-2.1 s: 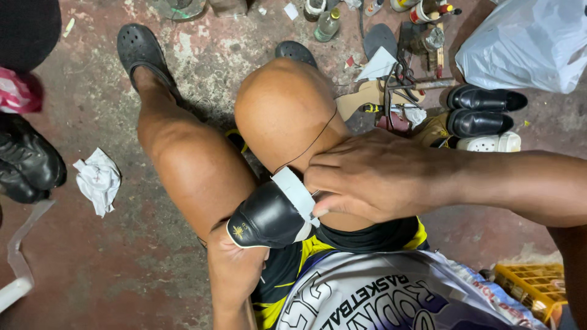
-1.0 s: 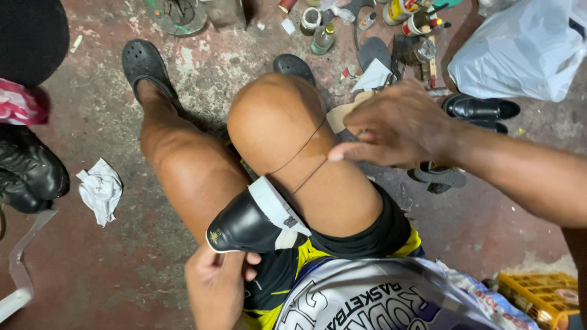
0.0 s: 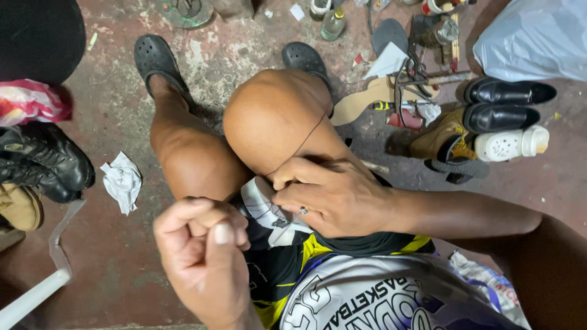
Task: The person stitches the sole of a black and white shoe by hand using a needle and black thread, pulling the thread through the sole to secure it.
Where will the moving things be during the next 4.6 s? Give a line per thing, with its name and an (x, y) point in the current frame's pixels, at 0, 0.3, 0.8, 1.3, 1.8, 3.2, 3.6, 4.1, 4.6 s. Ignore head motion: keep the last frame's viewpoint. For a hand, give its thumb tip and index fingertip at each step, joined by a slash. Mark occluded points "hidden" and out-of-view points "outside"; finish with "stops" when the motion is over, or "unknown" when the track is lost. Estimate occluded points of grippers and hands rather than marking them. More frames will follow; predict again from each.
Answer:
black and white shoe: (262, 209) (262, 209) (279, 208) (278, 215) (271, 210) (262, 227) (261, 226) (265, 234) (275, 245)
wooden-handled stitching awl: (304, 211) (324, 195) (304, 171) (322, 176) (343, 181) (335, 197) (313, 201) (323, 166) (326, 181)
black thread: (305, 142) (298, 205) (295, 215) (307, 154) (296, 180) (307, 191) (335, 149) (319, 140) (328, 151)
left hand: (225, 222)/(206, 207) (224, 230)/(194, 192) (329, 240)/(258, 174) (330, 241)/(253, 173) (256, 241)/(227, 229) (251, 240)/(240, 231) (233, 250)/(233, 264) (256, 250)/(249, 241) (262, 260)/(254, 265)
right hand: (293, 213)/(284, 204) (323, 216)/(320, 215) (317, 164)/(313, 160) (496, 22)/(491, 14) (339, 184)/(308, 163) (330, 236)/(300, 157) (316, 222)/(301, 192) (319, 184)/(327, 197) (309, 193)/(325, 208)

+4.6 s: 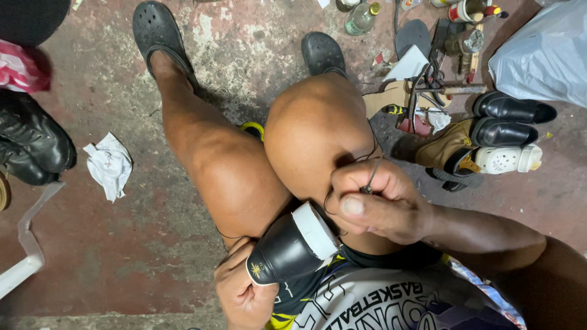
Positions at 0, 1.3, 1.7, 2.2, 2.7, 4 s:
black and white shoe: (292, 246) (279, 229) (276, 230) (273, 223) (281, 214) (287, 209)
wooden-handled stitching awl: (367, 188) (307, 255) (305, 256) (318, 240) (335, 224) (331, 226)
black thread: (367, 154) (405, 181) stops
left hand: (279, 261)/(269, 265) (233, 256)/(247, 211) (233, 258)/(246, 215) (264, 257)/(260, 223) (298, 241)/(285, 215) (307, 232)/(297, 223)
right hand: (349, 200)/(361, 215) (338, 255)/(313, 250) (332, 256)/(307, 250) (353, 252)/(323, 237) (355, 229)/(338, 218) (343, 229)/(342, 231)

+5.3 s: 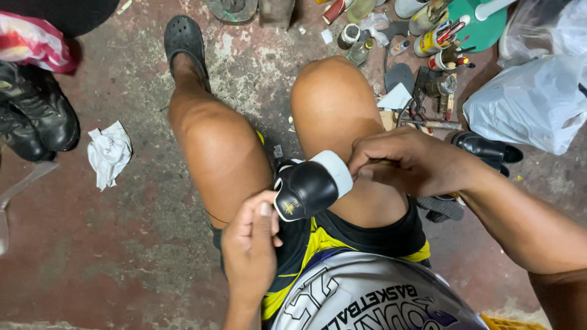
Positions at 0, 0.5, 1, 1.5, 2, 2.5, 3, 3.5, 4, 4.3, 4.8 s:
black and white shoe: (312, 187) (307, 185) (304, 187) (298, 185) (298, 185) (289, 193) (315, 173) (315, 173) (311, 167) (300, 169) (298, 169)
wooden-handled stitching awl: (367, 165) hidden hidden hidden hidden (357, 160) (391, 160) (349, 180) (436, 153) (396, 165) (478, 65)
black thread: (218, 218) (230, 206) (232, 201) (371, 132) (232, 197) (341, 173) (349, 164) (344, 172) (395, 182) (384, 172) (360, 155)
left hand: (264, 210)/(278, 202) (290, 202)/(292, 219) (291, 204)/(292, 219) (282, 202)/(283, 220) (288, 203)/(285, 223) (279, 206)/(283, 217) (321, 216)/(308, 200) (314, 177)/(308, 165) (352, 195)/(363, 141) (370, 215)/(352, 135) (391, 232)/(342, 134)
right hand: (363, 178)/(356, 175) (361, 180)/(357, 176) (356, 183)/(353, 175) (356, 184)/(347, 172) (345, 190)/(352, 168) (352, 189)/(387, 150) (367, 184)/(409, 161) (351, 196)/(344, 165) (434, 167)/(425, 179) (374, 196)/(369, 174) (455, 68)/(461, 68)

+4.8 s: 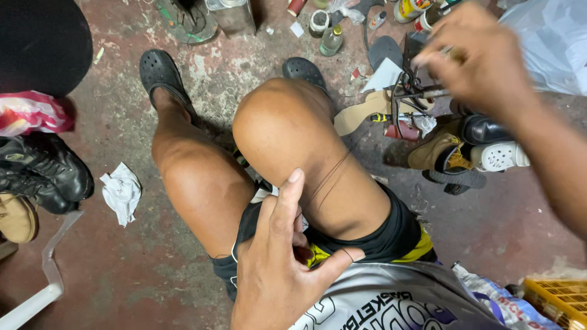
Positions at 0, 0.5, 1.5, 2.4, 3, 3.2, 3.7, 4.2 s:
black and white shoe: (254, 215) (249, 218) (271, 227) (268, 231) (270, 237) (276, 243) (285, 246) (278, 228)
wooden-handled stitching awl: (448, 53) (409, 105) (332, 209) (350, 203) (352, 171) (326, 192) (350, 188) (352, 196)
black thread: (330, 176) (331, 173) (330, 203) (328, 209) (330, 214) (338, 170) (314, 198) (312, 199)
left hand: (361, 261)/(292, 174) (360, 259)/(290, 171) (236, 270)/(234, 293) (254, 251)/(243, 262) (251, 261)/(253, 252) (267, 269)/(259, 264) (267, 276)/(257, 276) (267, 259)/(269, 245)
right hand: (423, 61)/(431, 60) (494, 84)/(484, 62) (309, 241)/(291, 205) (331, 242)/(298, 177) (344, 190)/(351, 206) (320, 208)/(334, 221) (333, 196)/(346, 213) (354, 175)/(346, 202)

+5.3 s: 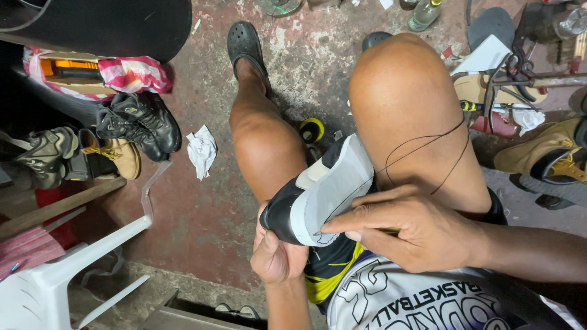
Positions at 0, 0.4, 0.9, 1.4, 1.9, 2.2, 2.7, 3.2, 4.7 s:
black and white shoe: (316, 194) (312, 198) (322, 195) (326, 196) (321, 199) (337, 195) (365, 193) (351, 198) (337, 195)
wooden-handled stitching awl: (325, 231) (350, 220) (365, 210) (371, 210) (400, 197) (418, 188) (455, 173) (434, 179) (382, 194)
black thread: (424, 148) (424, 148) (424, 148) (424, 148) (424, 148) (265, 209) (401, 148) (310, 232) (380, 144)
left hand: (267, 235)/(278, 208) (317, 237)/(305, 205) (342, 230)/(331, 205) (350, 232)/(336, 214) (348, 226)/(333, 208) (295, 232)/(299, 229) (317, 241)/(300, 225) (289, 226)/(308, 226) (336, 213)/(336, 218)
right hand: (360, 235)/(330, 227) (385, 224)/(357, 214) (389, 213)/(367, 207) (393, 217)/(374, 209) (382, 216)/(378, 212) (406, 199)/(396, 192) (437, 185)/(436, 182) (421, 195)/(415, 188) (389, 198)/(387, 191)

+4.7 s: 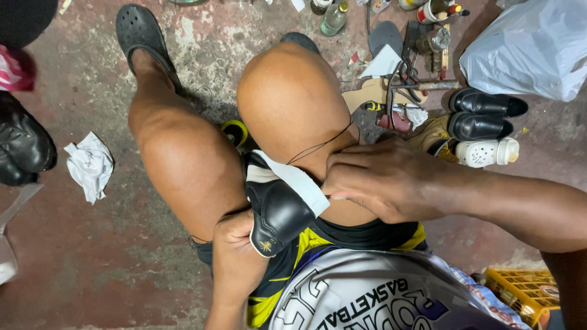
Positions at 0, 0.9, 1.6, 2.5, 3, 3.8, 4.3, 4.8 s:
black and white shoe: (283, 204) (271, 216) (271, 193) (267, 198) (266, 202) (270, 195) (268, 213) (274, 213)
wooden-handled stitching awl: (329, 196) (344, 179) (356, 192) (357, 216) (353, 219) (347, 222) (335, 210) (338, 202)
black thread: (319, 147) (311, 157) (318, 168) (327, 150) (345, 185) (340, 165) (350, 152) (353, 154)
left hand: (283, 222)/(284, 227) (265, 233)/(271, 236) (317, 218)/(314, 208) (341, 246)/(314, 179) (355, 257)/(293, 178) (348, 248)/(295, 173) (252, 244)/(246, 239) (170, 254)/(167, 274)
right hand: (336, 199)/(334, 192) (336, 212)/(369, 168) (351, 233)/(363, 186) (336, 241)/(335, 231) unknown

